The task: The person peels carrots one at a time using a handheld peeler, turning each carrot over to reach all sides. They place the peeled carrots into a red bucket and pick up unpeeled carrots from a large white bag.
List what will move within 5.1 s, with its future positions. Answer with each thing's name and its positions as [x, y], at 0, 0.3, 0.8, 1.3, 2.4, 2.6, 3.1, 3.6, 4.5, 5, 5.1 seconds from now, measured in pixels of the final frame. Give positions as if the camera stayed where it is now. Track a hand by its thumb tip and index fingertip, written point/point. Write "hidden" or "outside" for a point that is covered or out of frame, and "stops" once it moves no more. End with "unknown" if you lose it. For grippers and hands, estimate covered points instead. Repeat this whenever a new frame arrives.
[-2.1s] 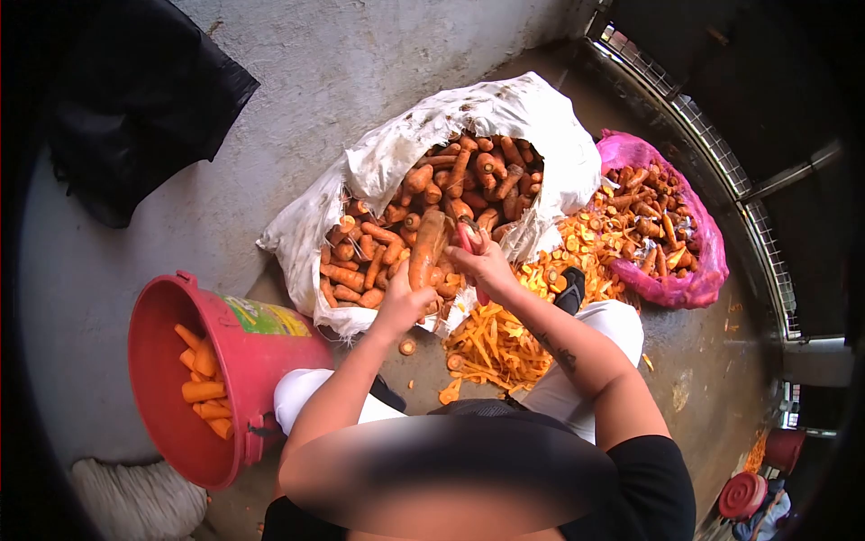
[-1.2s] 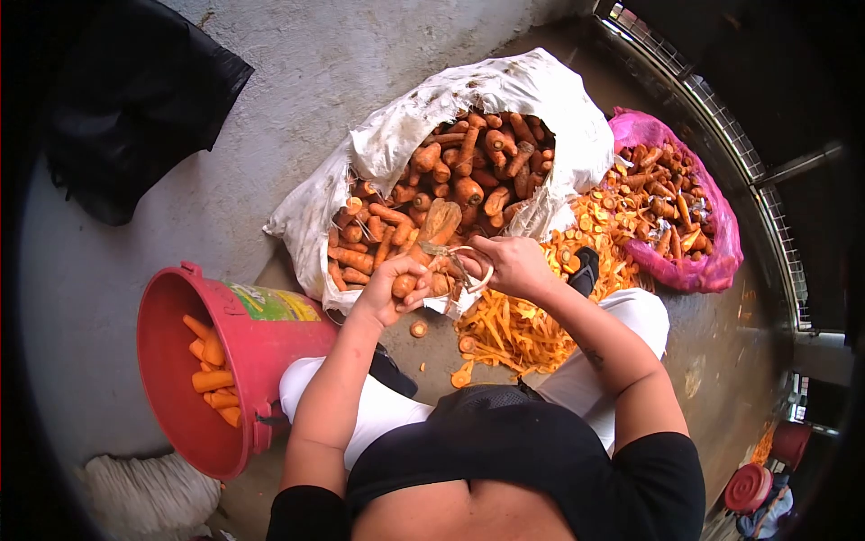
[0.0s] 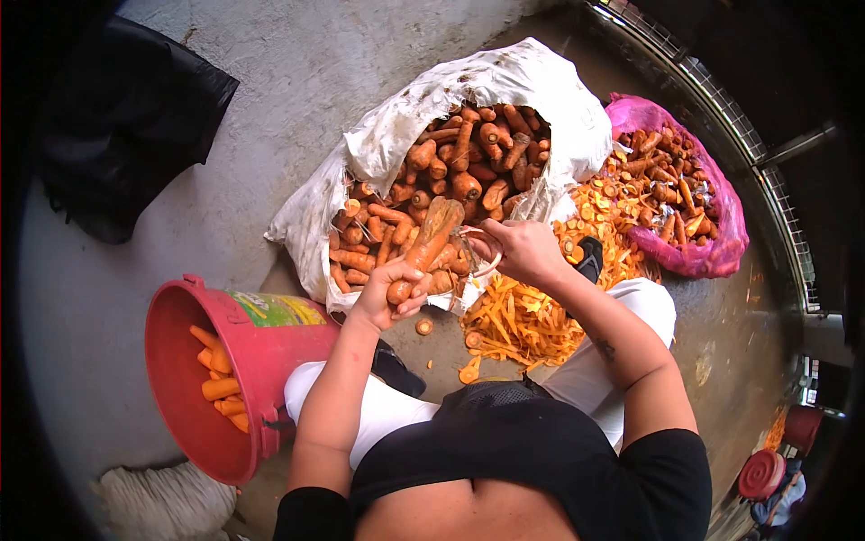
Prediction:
large carrot: [424, 249] [429, 252] [427, 264] [432, 276] [435, 271] [428, 258] stops
loop-handled peeler: [476, 253] [480, 253] [489, 250] [493, 249] [491, 223] [470, 268] [464, 269] [464, 262] [466, 271] [459, 275] [457, 274]
red-handled knife: [468, 237] [475, 234] [482, 229] [472, 231] [475, 214] [457, 255] [461, 255] [464, 245] [451, 260] stops
left hand: [413, 271]/[434, 255] [419, 283]/[439, 258] [409, 298]/[430, 276] [415, 304]/[433, 296] [415, 294]/[433, 285] [418, 282]/[424, 283] [421, 279]/[427, 276] [419, 286]/[432, 271] [424, 279]/[432, 266] stops
right hand: [473, 245]/[495, 239] [478, 242]/[498, 233] [485, 240]/[500, 223] [484, 270]/[476, 221] [480, 227]/[482, 219] [463, 270]/[471, 258] [460, 268]/[485, 262] [463, 254]/[489, 249] [458, 271]/[465, 263] [453, 273]/[467, 268] [452, 272]/[469, 268]

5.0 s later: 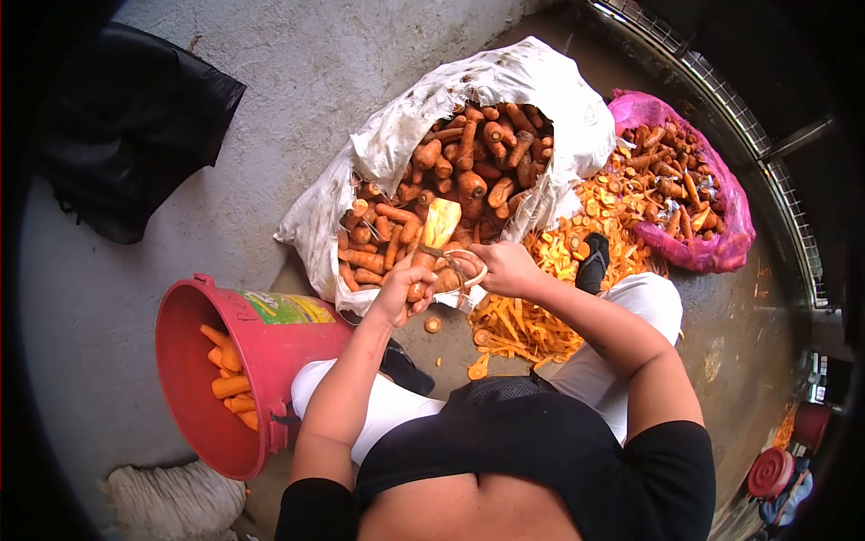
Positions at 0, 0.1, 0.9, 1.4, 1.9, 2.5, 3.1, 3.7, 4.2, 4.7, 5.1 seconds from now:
large carrot: [430, 248] [430, 248] [436, 268] [436, 251] [437, 250] [438, 255] [438, 254] [438, 255] [438, 246] [449, 249] [449, 242]
loop-handled peeler: [464, 269] [461, 269] [516, 205] [475, 274] [473, 270] [474, 266] [467, 275] [467, 277] [477, 273] [490, 220] [505, 209]
red-handled knife: [451, 257] [451, 257] [507, 190] [461, 265] [459, 264] [465, 254] [458, 264] [463, 261] [461, 262] [484, 206] [497, 234]
left hand: [430, 274]/[435, 262] [430, 273]/[435, 264] [426, 297]/[438, 281] [433, 277]/[436, 271] [435, 281]/[444, 260] [433, 281]/[443, 267] [435, 282]/[442, 269] [430, 282]/[435, 275] [431, 276]/[442, 261] [449, 283]/[455, 252] [455, 276]/[447, 241]
right hand: [457, 267]/[472, 263] [456, 267]/[474, 263] [506, 202]/[520, 204] [466, 274]/[474, 270] [465, 272]/[470, 271] [470, 262]/[491, 260] [461, 273]/[475, 270] [464, 273]/[485, 267] [467, 277]/[469, 264] [470, 234]/[497, 200] [481, 209]/[471, 214]

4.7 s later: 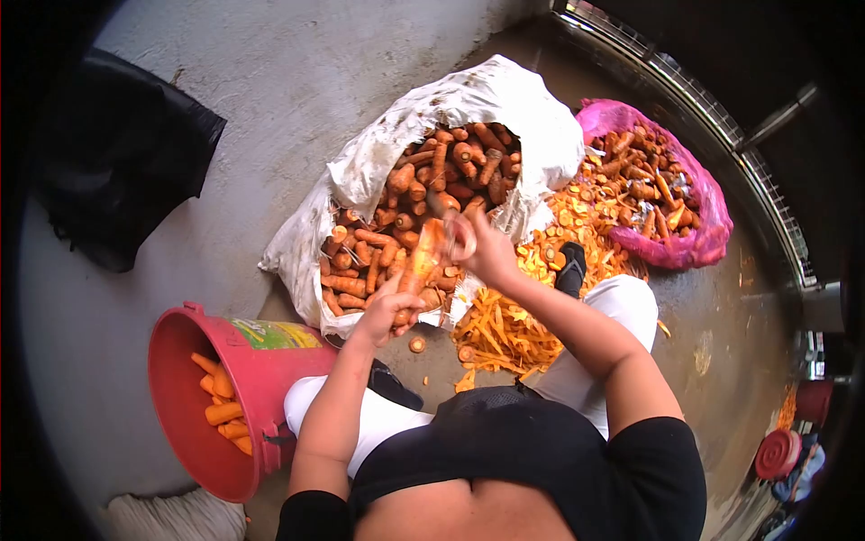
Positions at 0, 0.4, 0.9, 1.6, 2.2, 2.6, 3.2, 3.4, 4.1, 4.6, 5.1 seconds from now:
large carrot: [420, 268] [420, 261] [448, 290] [414, 257] [413, 250] [416, 257] [419, 263] [420, 266] [420, 276] [418, 271] [412, 267]
loop-handled peeler: [459, 238] [472, 225] [446, 250] [442, 264] [447, 282] [448, 280] [450, 281] [451, 283] [453, 289] [450, 282] [450, 260]
red-handled knife: [453, 225] [465, 250] [439, 259] [431, 254] [431, 277] [435, 274] [441, 268] [441, 271] [443, 277] [439, 267] [437, 263]
left hand: [422, 299]/[427, 270] [427, 293]/[419, 261] [396, 265]/[460, 271] [390, 262]/[417, 254] [393, 253]/[418, 248] [398, 260]/[422, 257] [399, 264]/[424, 262] [401, 265]/[425, 263] [399, 270]/[425, 271] [399, 269]/[425, 270] [391, 263]/[418, 261]
right hand: [441, 252]/[465, 218] [448, 227]/[441, 234] [441, 288]/[429, 270] [433, 265]/[441, 249] [439, 284]/[445, 274] [441, 280]/[454, 271] [445, 278]/[457, 267] [446, 278]/[464, 268] [447, 284]/[464, 271] [446, 275]/[462, 263] [436, 263]/[459, 280]

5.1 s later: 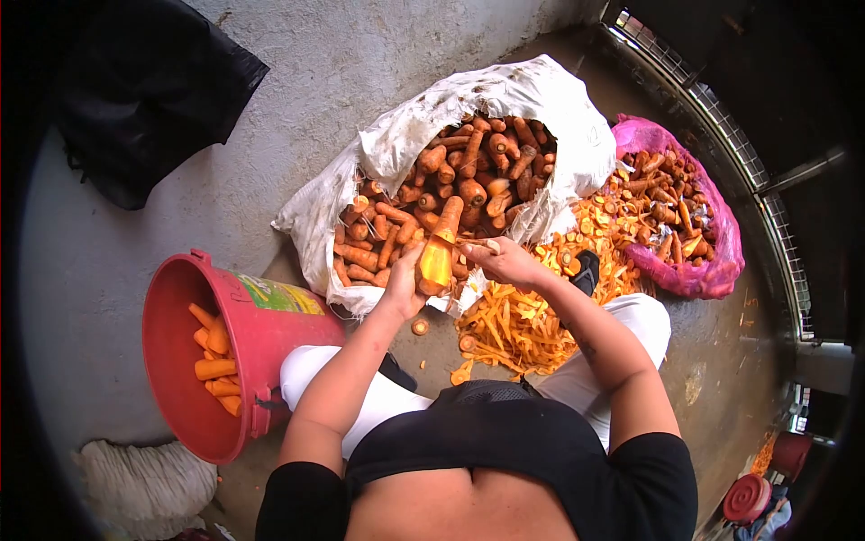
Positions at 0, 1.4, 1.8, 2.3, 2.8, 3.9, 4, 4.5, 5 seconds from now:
large carrot: [439, 248] [438, 242] [442, 248] [432, 264] [441, 311] [463, 337] [459, 334] [444, 296] [447, 301]
loop-handled peeler: [478, 246] [515, 225] [528, 231] [502, 213] [474, 313] [472, 292] [474, 283] [477, 253] [455, 331]
red-handled knife: [464, 248] [511, 232] [531, 240] [544, 276] stops
left hand: [418, 240]/[446, 243] [418, 237]/[445, 252] [427, 245]/[450, 254] [421, 256]/[447, 263] [429, 305]/[450, 305] [457, 314]/[472, 320] [455, 314]/[470, 316] [432, 295]/[455, 296] [432, 300]/[450, 301]
right hand: [465, 247]/[484, 268] [508, 228]/[516, 229] [534, 234]/[546, 239] [502, 221]/[512, 204] [479, 289]/[487, 296] [481, 257]/[489, 270] [482, 249]/[490, 261] [494, 227]/[501, 251] [454, 294]/[479, 306]

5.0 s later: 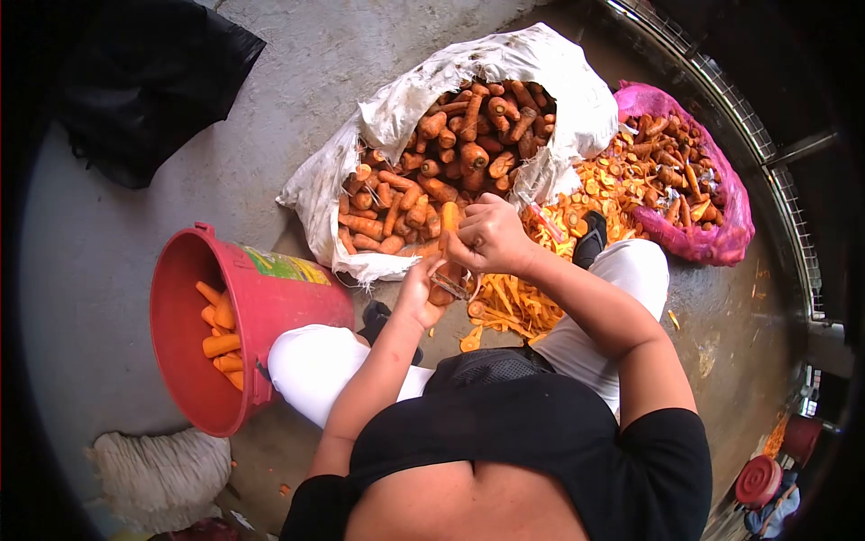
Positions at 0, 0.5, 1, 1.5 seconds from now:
loop-handled peeler: [454, 276] [500, 169] [453, 275] [487, 176]
left hand: [433, 252]/[451, 252] [445, 254]/[469, 262] [435, 247]/[452, 248] [444, 258]/[465, 266]
right hand: [451, 237]/[478, 250] [512, 141]/[524, 160] [449, 236]/[472, 248] [499, 148]/[510, 165]

